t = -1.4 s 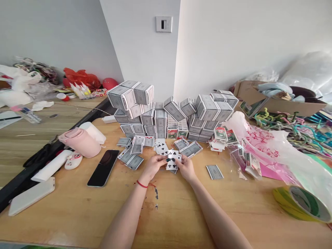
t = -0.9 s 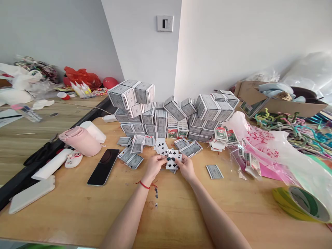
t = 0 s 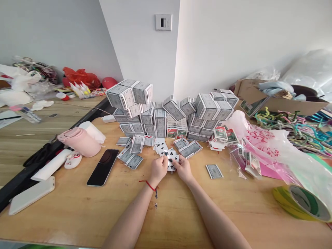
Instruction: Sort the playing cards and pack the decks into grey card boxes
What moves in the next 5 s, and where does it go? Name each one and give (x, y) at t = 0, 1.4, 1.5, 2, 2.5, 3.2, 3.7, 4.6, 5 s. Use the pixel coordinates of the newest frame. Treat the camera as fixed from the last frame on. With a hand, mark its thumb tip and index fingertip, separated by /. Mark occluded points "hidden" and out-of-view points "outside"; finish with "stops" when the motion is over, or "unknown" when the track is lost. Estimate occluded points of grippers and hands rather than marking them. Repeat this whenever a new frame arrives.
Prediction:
left hand: (166, 157)/(164, 166) (164, 155)/(164, 161) (164, 155)/(164, 161) (166, 157)/(165, 164) (167, 157)/(166, 164) (164, 157)/(165, 161) (169, 161)/(169, 165) (172, 165)/(174, 163) (170, 163)/(170, 164)
right hand: (172, 160)/(173, 160) (174, 158)/(172, 158) (174, 158)/(172, 158) (174, 158)/(175, 160) (174, 158)/(176, 160) (175, 158)/(172, 157) (177, 159)/(175, 161) (180, 159)/(177, 154) (179, 158)/(176, 154)

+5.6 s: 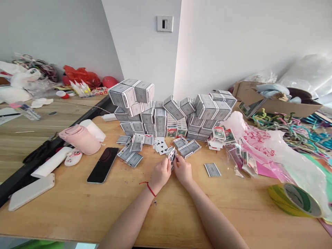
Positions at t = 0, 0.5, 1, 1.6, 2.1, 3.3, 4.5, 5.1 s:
left hand: (169, 162)/(169, 165) (171, 162)/(171, 163) (167, 160)/(167, 163) (165, 157)/(164, 163) (169, 160)/(166, 168) (164, 154)/(165, 148) stops
right hand: (175, 159)/(173, 157) (176, 158)/(174, 155) (176, 159)/(173, 158) (178, 155)/(175, 159) (177, 157)/(178, 162) (171, 161)/(169, 162) (174, 158)/(174, 148) (174, 159)/(175, 148)

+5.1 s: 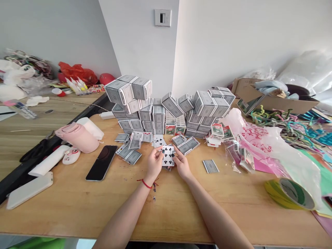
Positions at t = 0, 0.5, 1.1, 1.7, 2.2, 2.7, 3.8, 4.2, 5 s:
pair of black-suit playing cards: (168, 156) (168, 156) (170, 157) (168, 159) (169, 160) (167, 162) (165, 161) stops
left hand: (164, 153)/(163, 148) (164, 153)/(163, 147) (166, 154)/(166, 148) (164, 154)/(166, 152) (164, 155)/(166, 153) (162, 156)/(166, 156) stops
right hand: (172, 156)/(173, 145) (172, 156)/(173, 146) (175, 154)/(174, 148) (172, 155)/(171, 152) (173, 156)/(173, 154) (173, 155)/(171, 155) (169, 156)/(170, 158) (168, 158)/(167, 161) (166, 160)/(165, 161)

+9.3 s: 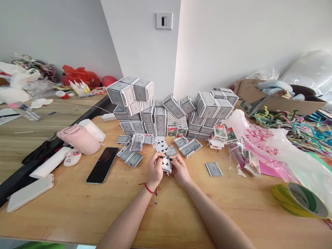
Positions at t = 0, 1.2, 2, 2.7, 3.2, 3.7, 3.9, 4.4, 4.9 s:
pair of black-suit playing cards: (167, 164) (164, 166) (165, 166) (166, 165) (170, 156) (170, 156) (170, 156) (171, 161) (171, 161)
left hand: (163, 158)/(164, 158) (162, 155)/(166, 159) (169, 158)/(169, 157) (170, 158)/(169, 158) (167, 156)/(167, 152) (163, 156)/(165, 152) (164, 157)/(165, 147) (166, 157)/(170, 154) (166, 158)/(171, 154)
right hand: (171, 160)/(171, 160) (168, 163)/(164, 167) (167, 164)/(164, 166) (168, 162)/(164, 164) (172, 159)/(171, 155) (175, 159)/(173, 152) (176, 155)/(176, 155) (174, 159)/(172, 160) (173, 158)/(172, 161)

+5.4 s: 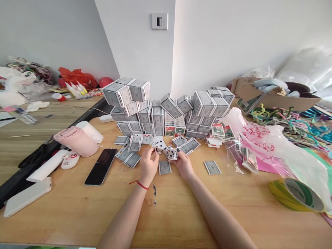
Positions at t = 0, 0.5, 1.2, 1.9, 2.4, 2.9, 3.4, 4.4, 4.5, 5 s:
pair of black-suit playing cards: (172, 154) (174, 154) (170, 157) (169, 157) (170, 158) (170, 160) (174, 156) (170, 154) stops
left hand: (157, 153)/(157, 148) (167, 159)/(166, 157) (169, 166)/(167, 167) (168, 166)/(166, 168) (168, 167)/(166, 169) (170, 167)/(170, 168) (169, 160)/(168, 163) (169, 163)/(167, 150) (170, 164)/(168, 150) (171, 166)/(170, 151)
right hand: (178, 151)/(175, 151) (180, 151)/(177, 152) (173, 157)/(176, 159) (171, 159)/(174, 160) (171, 159)/(170, 154) (170, 159)/(168, 158) (172, 157)/(175, 148) (172, 160)/(170, 151) (172, 159)/(171, 151) (174, 162)/(171, 150)

